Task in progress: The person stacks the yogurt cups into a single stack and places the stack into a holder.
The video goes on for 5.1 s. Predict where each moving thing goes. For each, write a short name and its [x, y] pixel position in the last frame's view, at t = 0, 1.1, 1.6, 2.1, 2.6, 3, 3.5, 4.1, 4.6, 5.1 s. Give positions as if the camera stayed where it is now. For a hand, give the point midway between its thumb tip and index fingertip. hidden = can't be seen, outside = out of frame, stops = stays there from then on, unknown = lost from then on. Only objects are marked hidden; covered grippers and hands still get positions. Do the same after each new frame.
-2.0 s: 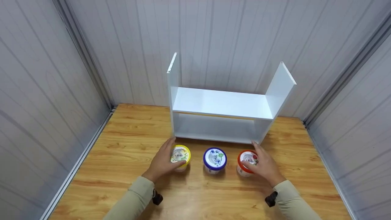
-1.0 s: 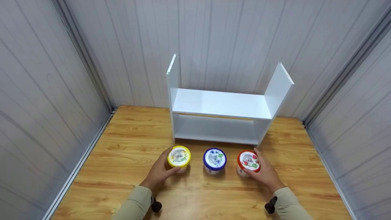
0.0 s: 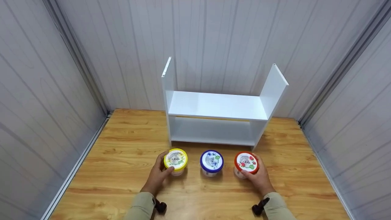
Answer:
yogurt cup with red lid: [246, 165] [246, 165] [246, 165] [246, 165] [246, 165] [246, 165] [243, 160] [241, 158] [239, 152] [236, 148]
right hand: [245, 161] [247, 161] [247, 161] [247, 161] [247, 161] [247, 160] [244, 154] [242, 151] [240, 147] [237, 142]

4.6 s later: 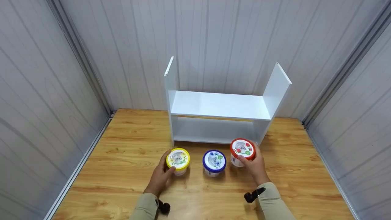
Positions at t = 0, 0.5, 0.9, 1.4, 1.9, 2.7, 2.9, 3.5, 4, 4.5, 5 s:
yogurt cup with red lid: [242, 152] [239, 148] [237, 146] [232, 144] [227, 144] [218, 144] [215, 145] [207, 145] [201, 146] [196, 147] [191, 149]
right hand: [243, 147] [240, 142] [238, 140] [233, 139] [228, 138] [218, 138] [216, 138] [207, 139] [201, 140] [196, 140] [191, 142]

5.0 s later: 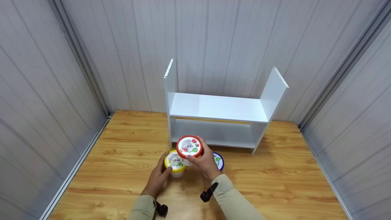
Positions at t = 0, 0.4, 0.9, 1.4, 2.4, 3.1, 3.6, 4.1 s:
yogurt cup with red lid: [189, 150] [186, 152] [182, 153] [179, 153] stops
right hand: [189, 144] [186, 145] [182, 146] [179, 146] [176, 146] [183, 146] [203, 147] [211, 153]

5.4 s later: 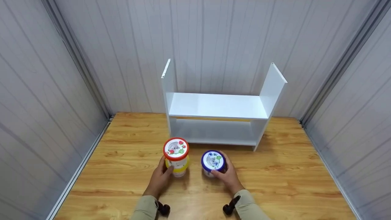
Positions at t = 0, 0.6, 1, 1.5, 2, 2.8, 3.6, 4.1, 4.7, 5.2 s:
yogurt cup with blue lid: [213, 164] [212, 164] [213, 163] [213, 163] [213, 163] [215, 159] [214, 153] [212, 150] [211, 147] [211, 145]
right hand: [214, 160] [215, 160] [215, 161] [215, 160] [216, 160] [217, 154] [216, 148] [215, 144] [214, 142] [213, 139]

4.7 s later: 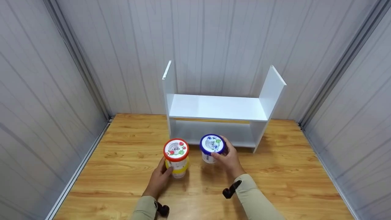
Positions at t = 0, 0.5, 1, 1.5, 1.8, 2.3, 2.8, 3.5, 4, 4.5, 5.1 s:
yogurt cup with blue lid: [211, 149] [211, 146] [210, 144] [208, 141] [207, 139] [205, 136] [201, 134] [195, 134] [189, 136] [184, 137] [179, 138]
right hand: [214, 143] [213, 141] [212, 138] [210, 135] [208, 133] [207, 130] [203, 128] [196, 128] [190, 129] [185, 129] [180, 131]

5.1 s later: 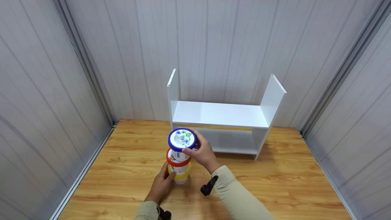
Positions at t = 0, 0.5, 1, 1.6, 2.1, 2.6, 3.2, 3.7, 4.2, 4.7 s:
right hand: [183, 137] [181, 138] [178, 138] [180, 138] [184, 136] [206, 130] [234, 124] [252, 125] [268, 125] [270, 123]

